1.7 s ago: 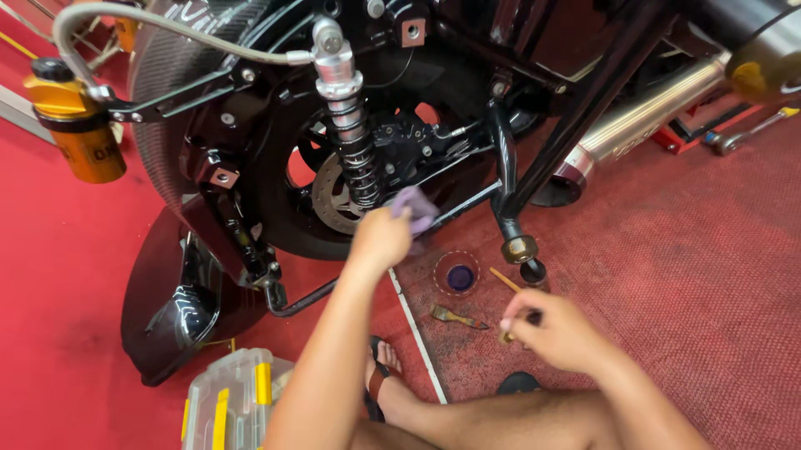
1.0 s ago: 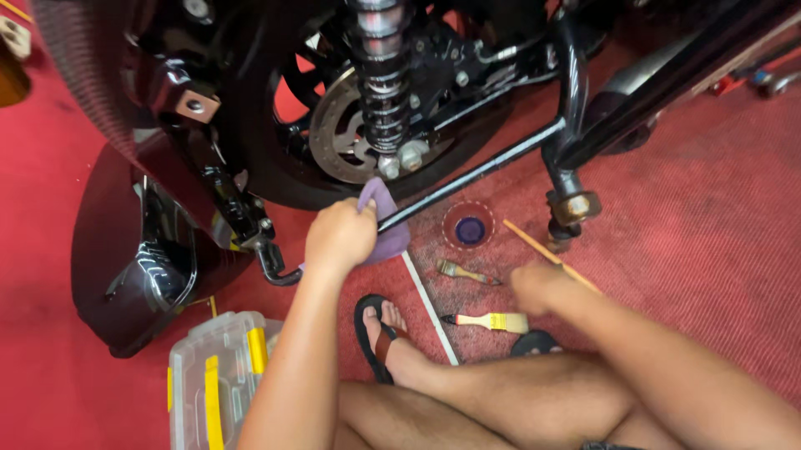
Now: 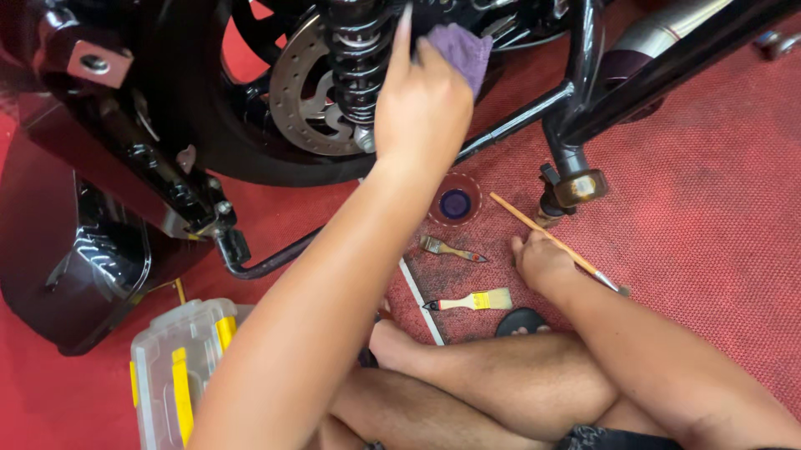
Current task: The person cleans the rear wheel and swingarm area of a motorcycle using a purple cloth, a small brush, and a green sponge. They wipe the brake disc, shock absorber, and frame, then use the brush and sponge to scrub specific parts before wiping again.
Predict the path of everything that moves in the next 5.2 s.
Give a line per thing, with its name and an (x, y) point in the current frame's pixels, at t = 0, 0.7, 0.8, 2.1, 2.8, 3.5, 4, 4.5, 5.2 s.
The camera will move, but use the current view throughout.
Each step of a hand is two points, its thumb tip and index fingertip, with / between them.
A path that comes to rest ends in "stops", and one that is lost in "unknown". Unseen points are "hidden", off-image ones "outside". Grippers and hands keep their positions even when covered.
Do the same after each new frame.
purple cloth: (461, 55) (374, 221) (379, 224) (377, 220) stops
green sponge: (495, 239) (453, 204) (450, 202) outside (536, 17) outside outside outside outside
left hand: (446, 81)/(435, 61) (343, 170)/(343, 163) (345, 171)/(345, 166) (340, 165)/(338, 158) stops
right hand: (519, 251)/(516, 237) (466, 209)/(458, 199) (466, 211)/(456, 201) (595, 18)/outside (545, 47)/outside (594, 33)/outside outside outside outside

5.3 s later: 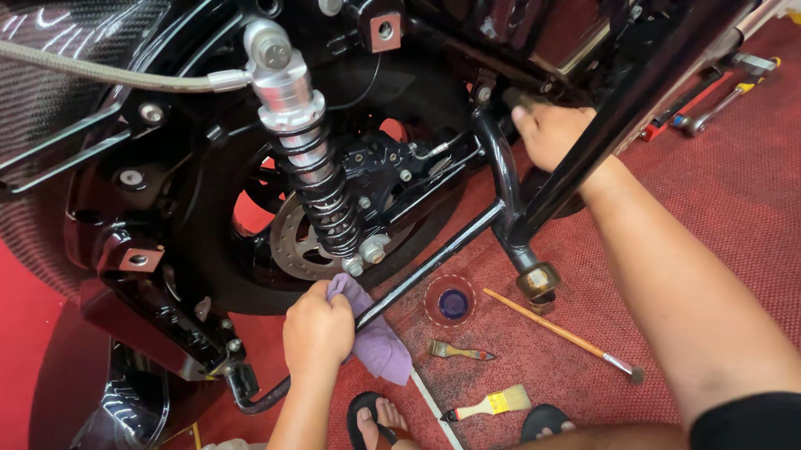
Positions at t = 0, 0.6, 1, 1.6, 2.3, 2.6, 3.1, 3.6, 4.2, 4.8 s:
purple cloth: (376, 335) (374, 333) (375, 335) (373, 335) (372, 335) (374, 336) (374, 340) (379, 346) stops
green sponge: (521, 100) (529, 120) (534, 131) (482, 158) (493, 137) (489, 126) (575, 224) (535, 199) (494, 172) (481, 265)
right hand: (517, 113)/(526, 111) (525, 101)/(528, 126) (539, 147)/(541, 143) (497, 151)/(492, 156) (523, 171)/(495, 152) (532, 149)/(487, 129) (611, 216)/(571, 199) (496, 143)/(525, 131) (508, 199)/(503, 181) (507, 285)/(493, 256)

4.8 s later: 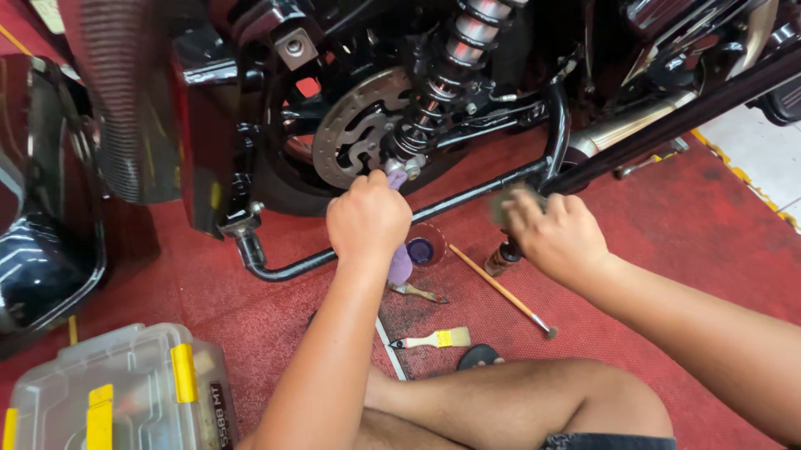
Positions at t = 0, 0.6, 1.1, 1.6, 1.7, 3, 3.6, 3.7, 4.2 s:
green sponge: (509, 206) (527, 192) (532, 219) (534, 193) (529, 210) (644, 124) (571, 176) (563, 204) (552, 122)
right hand: (528, 227)/(523, 201) (529, 223)/(532, 218) (554, 228)/(552, 223) (532, 229)/(537, 222) (537, 238)/(537, 230) (655, 141)/(658, 121) (563, 191)/(562, 181) (564, 208)/(562, 200) (599, 116)/(559, 107)

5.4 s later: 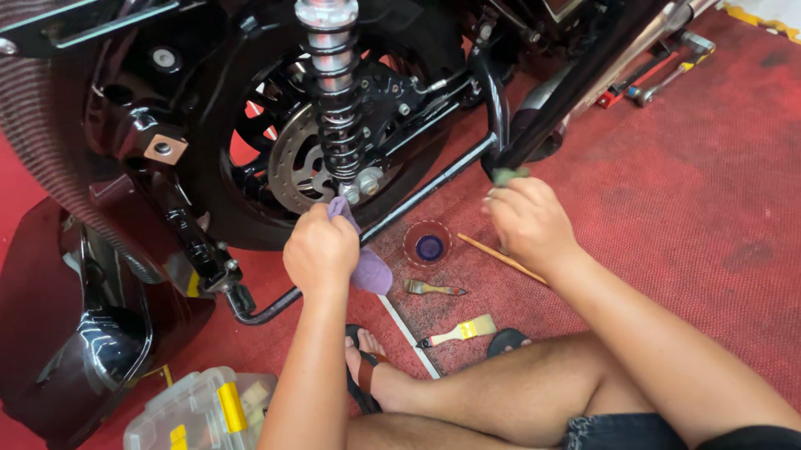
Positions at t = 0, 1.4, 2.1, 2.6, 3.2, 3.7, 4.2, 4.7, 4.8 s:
purple cloth: (367, 262) (361, 258) (388, 205) (531, 207) (491, 177) (419, 337) (332, 326) (313, 331) (311, 330)
green sponge: (508, 177) (502, 240) (500, 253) (594, 195) (584, 171) (369, 245) (374, 231) (230, 253) (228, 281)
left hand: (332, 216)/(328, 217) (327, 220)/(323, 220) (365, 228)/(359, 209) (537, 230)/(519, 188) (501, 139)/(509, 137) (422, 298)/(426, 285) (305, 321)/(316, 311) (281, 330)/(301, 313) (283, 326)/(303, 308)
right hand: (485, 215)/(485, 205) (507, 234)/(507, 221) (514, 258)/(494, 238) (605, 195)/(592, 182) (600, 169)/(588, 151) (386, 253)/(358, 222) (382, 241)/(366, 210) (214, 258)/(233, 255) (226, 291)/(240, 276)

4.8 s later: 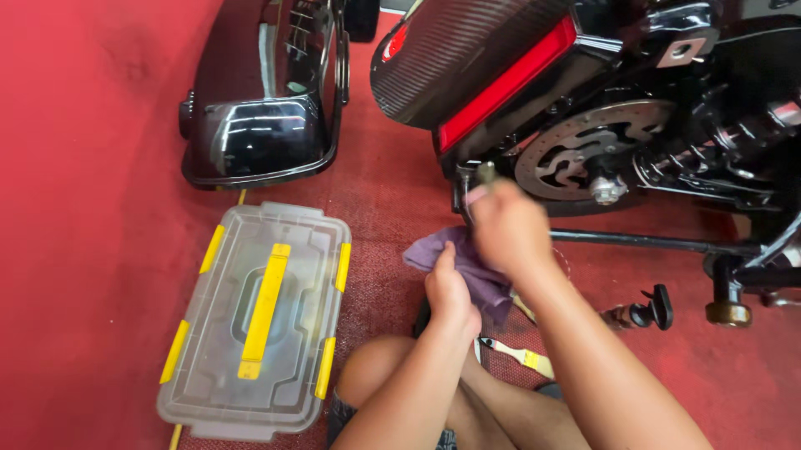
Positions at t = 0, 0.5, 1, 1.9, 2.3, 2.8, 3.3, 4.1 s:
purple cloth: (461, 265) (471, 268) (504, 260) (582, 252) (592, 252) (523, 238) (523, 235) (533, 236)
green sponge: (483, 179) (588, 238) (683, 236) outside outside outside hidden hidden
left hand: (445, 243)/(463, 242) (462, 254)/(471, 244) (525, 290)/(531, 232) (607, 251)/(588, 228) (607, 251)/(600, 231) (527, 239)/(532, 212) (534, 230)/(528, 215) (553, 225)/(540, 214)
right hand: (482, 187)/(488, 183) (595, 259)/(593, 232) (687, 265)/(687, 231) (663, 269)/(672, 232) (788, 184)/(784, 168) (724, 155)/(722, 141) (698, 124)/(691, 103) outside

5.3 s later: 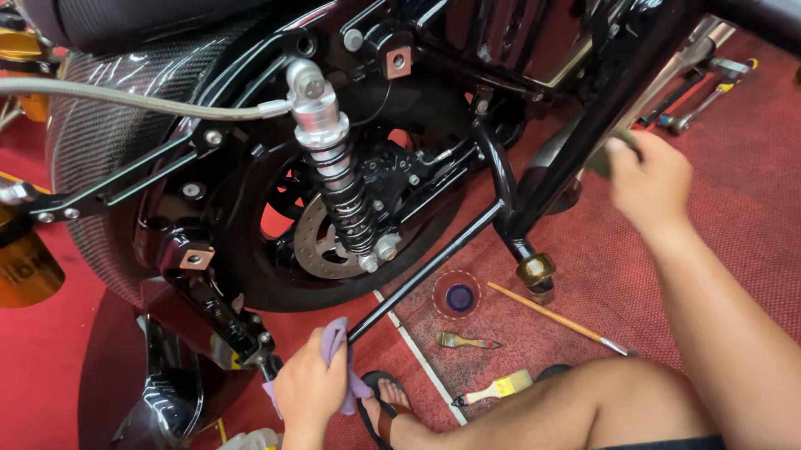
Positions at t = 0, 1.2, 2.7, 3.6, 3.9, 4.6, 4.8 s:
purple cloth: (335, 356) (336, 355) (450, 307) (524, 128) (459, 207) (424, 371) (440, 386)
green sponge: (609, 150) (507, 119) (590, 329) stops
left hand: (342, 339)/(337, 328) (341, 341)/(335, 335) (439, 351)/(422, 311) (334, 326)/(333, 330) (334, 324)/(330, 340) (466, 386)/(393, 351) (466, 401)/(454, 367)
right hand: (611, 145)/(605, 140) (512, 150)/(498, 134) (468, 275)/(455, 276) (492, 151)/(523, 133) (453, 195)/(466, 172) (437, 346)/(423, 362) (456, 396)/(437, 379)

